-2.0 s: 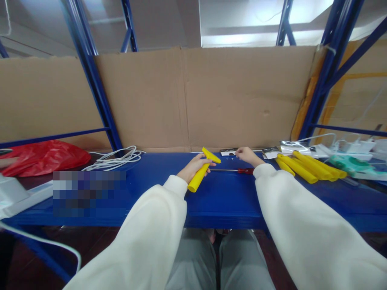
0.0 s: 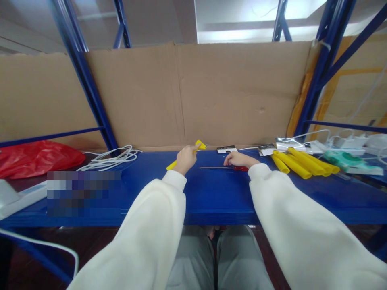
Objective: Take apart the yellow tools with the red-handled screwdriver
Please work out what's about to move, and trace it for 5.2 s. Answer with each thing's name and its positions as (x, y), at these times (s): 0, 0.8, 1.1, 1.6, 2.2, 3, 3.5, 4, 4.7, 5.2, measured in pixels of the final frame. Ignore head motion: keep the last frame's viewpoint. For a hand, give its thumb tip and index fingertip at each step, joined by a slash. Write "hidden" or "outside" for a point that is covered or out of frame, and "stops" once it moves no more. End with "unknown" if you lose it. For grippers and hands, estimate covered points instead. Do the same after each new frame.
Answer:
yellow T-shaped scraper: (186, 156) (194, 163) stops
small yellow clamp plate: (201, 145) (209, 157) stops
left hand: (195, 154)/(200, 145) (202, 164)/(208, 156) stops
right hand: (231, 163)/(223, 167) (230, 159)/(222, 158) (230, 159)/(222, 159) (229, 157)/(222, 158) (216, 161)/(214, 163) unknown

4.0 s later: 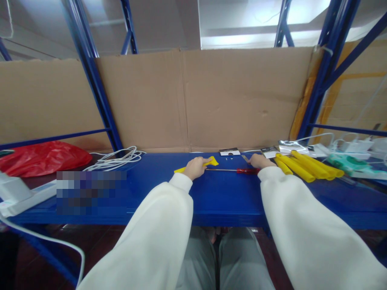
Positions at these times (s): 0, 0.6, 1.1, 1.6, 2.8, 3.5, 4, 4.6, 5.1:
small yellow clamp plate: (213, 161) (214, 161) (214, 161) (214, 161) (220, 162) (220, 154) (221, 161) stops

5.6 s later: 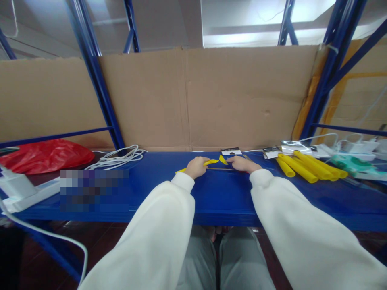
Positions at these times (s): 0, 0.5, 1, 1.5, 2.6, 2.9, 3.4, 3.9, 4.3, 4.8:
yellow T-shaped scraper: (198, 166) (199, 165) (208, 162) (220, 155) (207, 157) (211, 155) (214, 157) stops
left hand: (207, 166)/(211, 160) (207, 166)/(210, 158) (210, 165)/(214, 156) (212, 163)/(215, 154) (206, 160)/(206, 156) (213, 163)/(211, 158) (219, 164)/(215, 159) stops

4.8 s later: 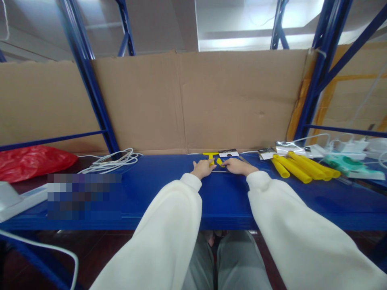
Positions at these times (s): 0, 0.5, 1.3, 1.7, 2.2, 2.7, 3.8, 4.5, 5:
yellow T-shaped scraper: hidden (291, 158) (287, 143) (217, 144) (208, 151) (203, 151) (200, 151) (199, 152) (204, 155)
black and white packaging card: hidden (287, 146) (284, 135) (214, 141) (207, 147) (206, 149) (202, 148) (203, 148) (203, 151)
left hand: (215, 164)/(215, 159) (203, 156)/(204, 151) (193, 157)/(194, 152) (197, 150)/(193, 145) (201, 154)/(202, 153) (211, 161)/(213, 152) (210, 149)/(210, 151) (199, 148)/(199, 146) (198, 148)/(198, 147)
right hand: (228, 166)/(218, 167) (269, 155)/(273, 151) (285, 151)/(286, 145) (223, 149)/(221, 144) (216, 156)/(211, 149) (215, 157)/(209, 147) (212, 155)/(206, 149) (208, 153)/(205, 148) (212, 152)/(214, 152)

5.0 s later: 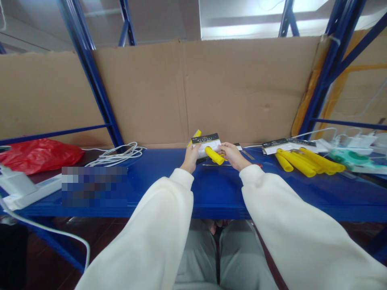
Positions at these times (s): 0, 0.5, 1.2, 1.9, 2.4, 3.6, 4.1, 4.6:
yellow T-shaped scraper: (207, 149) (204, 147) (199, 149) (192, 153) (193, 154) (198, 155) stops
black and white packaging card: (206, 145) (207, 145) (203, 150) (220, 138) (240, 139) (233, 148) hidden hidden
left hand: (201, 142)/(201, 141) (190, 135)/(198, 136) (198, 135)/(204, 138) (197, 149)/(189, 144) (196, 151)/(191, 144) (201, 152)/(196, 145) stops
right hand: (216, 146)/(217, 146) (215, 141)/(220, 145) (209, 147)/(215, 150) (230, 136)/(234, 137) (249, 140)/(252, 136) (237, 145)/(237, 143) unknown

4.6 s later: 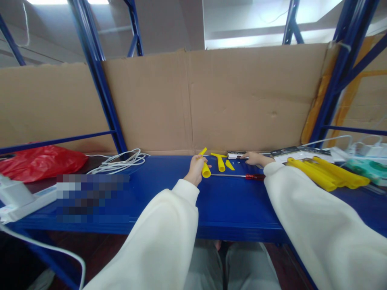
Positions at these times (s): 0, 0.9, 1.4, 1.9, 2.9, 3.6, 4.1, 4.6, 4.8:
yellow T-shaped scraper: (204, 164) (205, 164) (205, 164) (204, 163) (202, 167) (200, 169) (200, 171) stops
red-handled screwdriver: (241, 176) (241, 176) (241, 176) (241, 176) (241, 176) (242, 177) (243, 176) (242, 166) (242, 164)
left hand: (209, 160)/(203, 153) (209, 160)/(203, 153) (208, 161)/(203, 153) (208, 160)/(202, 153) (207, 161)/(207, 157) (205, 160)/(207, 159) (206, 163)/(206, 163) stops

